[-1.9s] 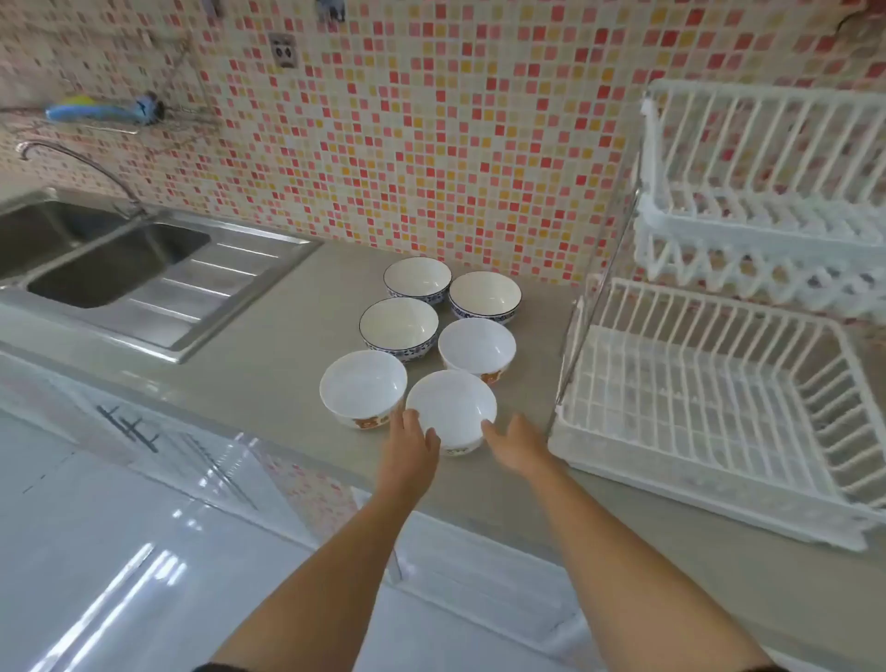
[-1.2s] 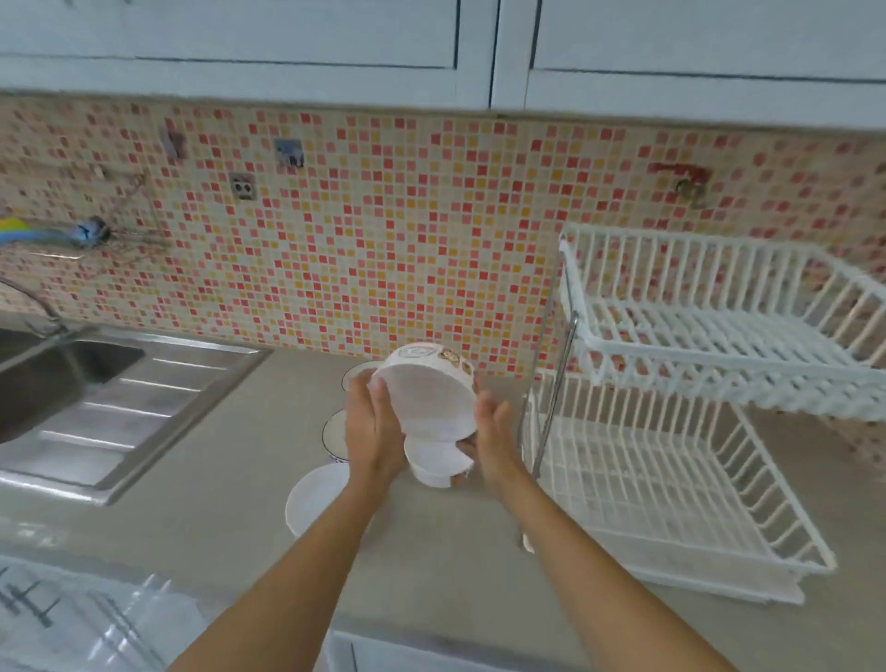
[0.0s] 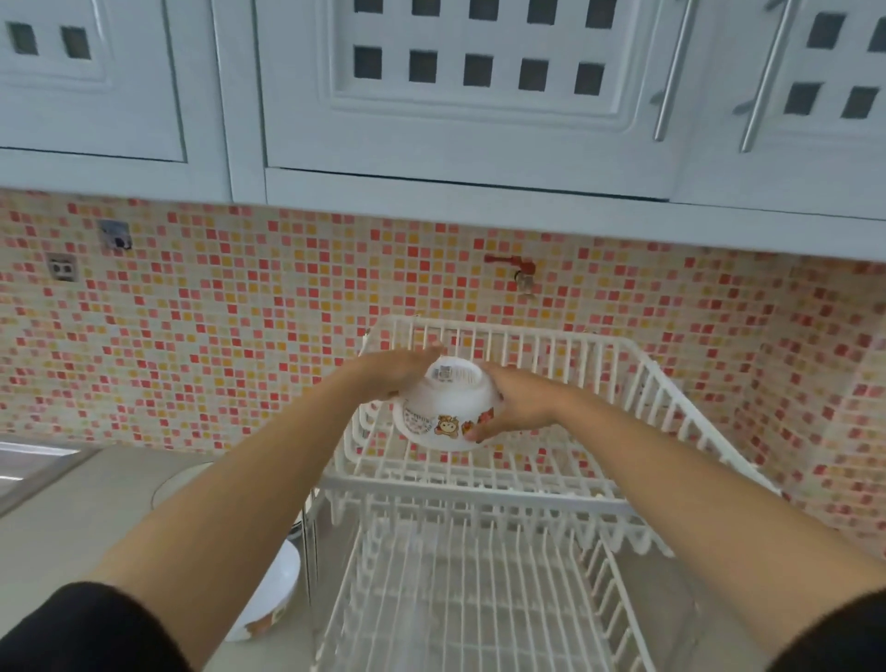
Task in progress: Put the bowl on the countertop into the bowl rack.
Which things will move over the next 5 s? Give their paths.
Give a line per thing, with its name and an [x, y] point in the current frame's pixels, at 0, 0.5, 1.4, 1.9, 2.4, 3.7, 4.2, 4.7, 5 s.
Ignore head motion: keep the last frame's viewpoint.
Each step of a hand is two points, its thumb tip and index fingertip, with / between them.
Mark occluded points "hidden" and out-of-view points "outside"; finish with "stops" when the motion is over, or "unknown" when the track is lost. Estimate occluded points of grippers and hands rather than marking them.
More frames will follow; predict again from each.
white cartoon bowl: [446, 403] [430, 424] stops
white cartoon bowl: hidden hidden outside [70, 507] [259, 244] [442, 389] stops
white cartoon bowl: [270, 589] [270, 589] [270, 589] [270, 589] [270, 589] [270, 589] [270, 589] [258, 581] [252, 589]
left hand: [447, 343]/[424, 366] [401, 294]/[380, 292] outside outside [164, 276]/[178, 233] [343, 276]/[326, 265] [167, 484]/[161, 492] [210, 606]/[192, 616] [200, 619]/[191, 602]
right hand: [457, 440]/[462, 373] [440, 382]/[451, 307] outside/[155, 630] [72, 540]/[121, 519] [288, 240]/[324, 237] [385, 321]/[436, 270] [240, 441]/[289, 410] [268, 598]/[303, 568] [248, 607]/[291, 586]

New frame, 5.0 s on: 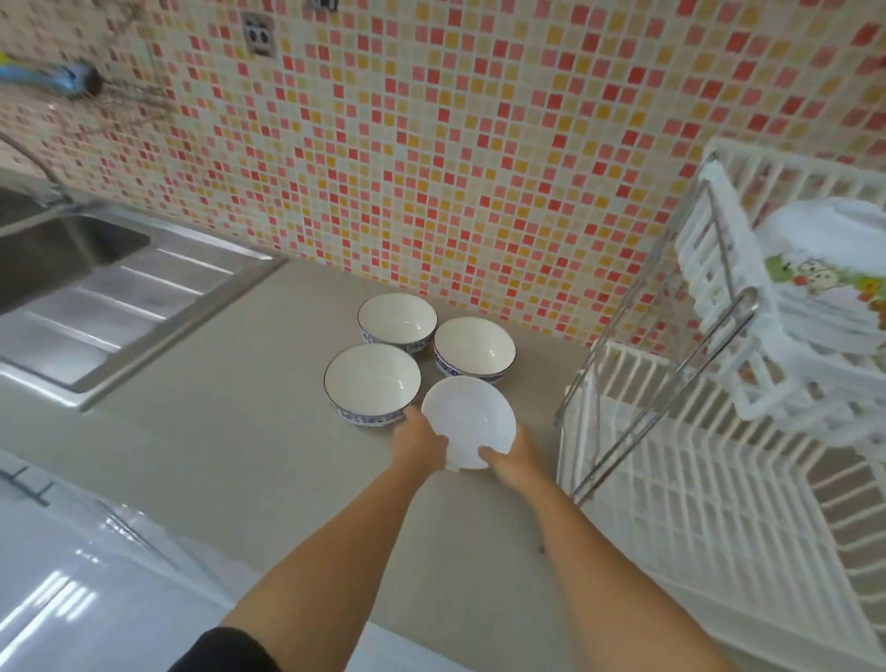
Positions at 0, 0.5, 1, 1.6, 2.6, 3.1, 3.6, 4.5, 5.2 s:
white cartoon bowl: [468, 421] [529, 118] outside outside outside stops
blue floral bowl: [372, 384] [372, 384] [372, 384] [372, 384] [372, 384] [374, 376] [375, 384] [471, 151] hidden
left hand: [438, 438]/[421, 419] [449, 83]/[465, 71] outside outside [471, 262]/[452, 233] [352, 384]/[330, 370] [326, 403]/[326, 389] [300, 101]/[380, 100] unknown
right hand: [478, 439]/[505, 428] [623, 54]/[634, 106] outside outside [549, 276]/[587, 208] [401, 368]/[438, 345] [416, 398]/[420, 388] [598, 91]/[616, 119] unknown

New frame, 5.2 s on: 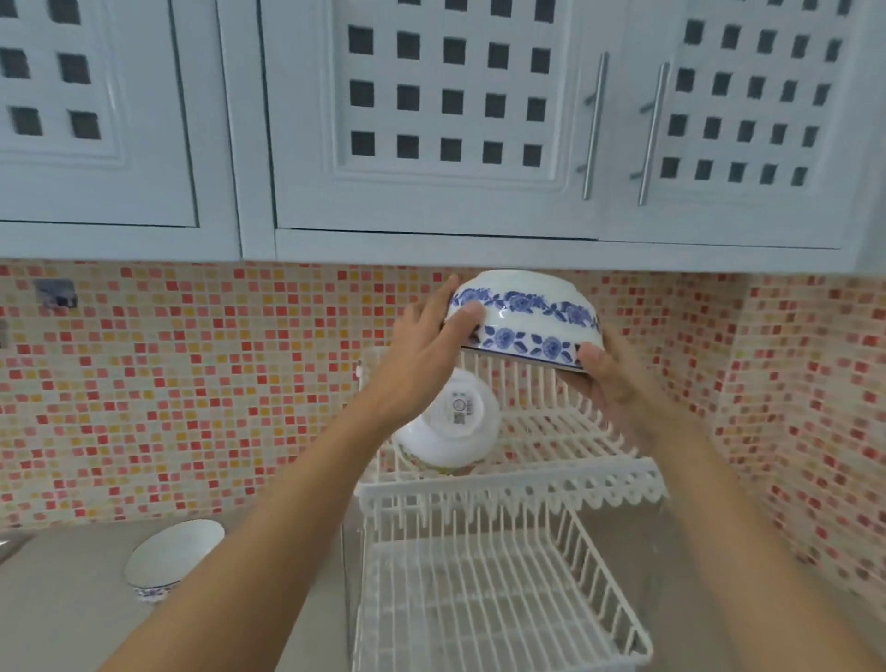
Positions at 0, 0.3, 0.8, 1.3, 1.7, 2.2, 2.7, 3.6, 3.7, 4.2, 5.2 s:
blue floral bowl: [525, 320] [596, 339] [561, 404] [562, 413] [554, 424] stops
blue patterned bowl: [283, 548] [283, 548] [283, 548] [283, 548] [283, 548] [283, 548] [283, 548] [273, 574] [260, 578] [167, 495] [568, 321]
left hand: [491, 297]/[484, 274] [573, 284]/[546, 305] [564, 346]/[534, 372] [570, 340]/[537, 348] [470, 286]/[450, 290] [148, 462]/[140, 468] [203, 583]/[197, 595] [215, 606]/[215, 579] [196, 610]/[199, 587] [56, 513]/[81, 482] [591, 348]/[553, 278]
right hand: [592, 358]/[567, 301] [619, 378]/[605, 303] [593, 438]/[564, 378] [592, 429]/[570, 361] [498, 346]/[503, 302] [219, 472]/[260, 432] [287, 542]/[314, 539] [289, 601]/[299, 577] [279, 607]/[291, 575] [215, 467]/[232, 451] [617, 372]/[609, 279]

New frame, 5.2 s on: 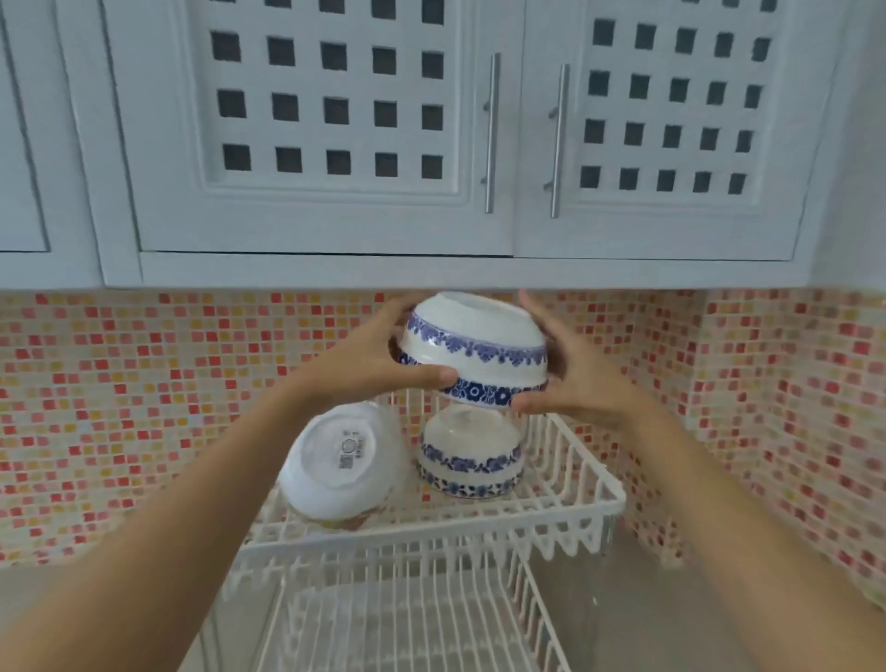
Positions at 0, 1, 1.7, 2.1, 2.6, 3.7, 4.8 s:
blue patterned bowl: [471, 349] [481, 429] [468, 438] stops
blue floral bowl: [84, 613] [84, 613] [84, 613] [84, 613] [84, 613] [66, 610] outside
left hand: [462, 386]/[441, 303] [476, 470]/[451, 396] [262, 383]/[264, 348] outside outside outside/[0, 641] outside
right hand: [501, 413]/[509, 302] [516, 479]/[481, 394] [305, 403]/[320, 356] outside/[54, 441] [81, 588]/[128, 560] [124, 611]/[139, 602] outside

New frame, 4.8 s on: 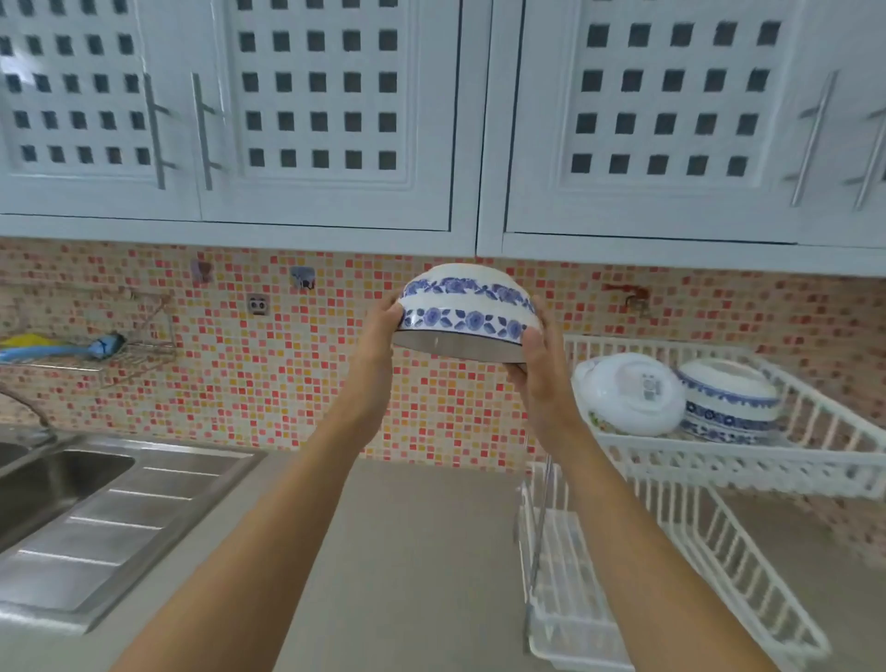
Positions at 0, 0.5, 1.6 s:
blue floral bowl: [464, 313] [774, 316] [790, 405]
left hand: [412, 306]/[432, 293] [689, 293]/[704, 270] [779, 378]/[740, 371]
right hand: [521, 328]/[526, 301] [809, 376]/[813, 284] [804, 457]/[795, 356]

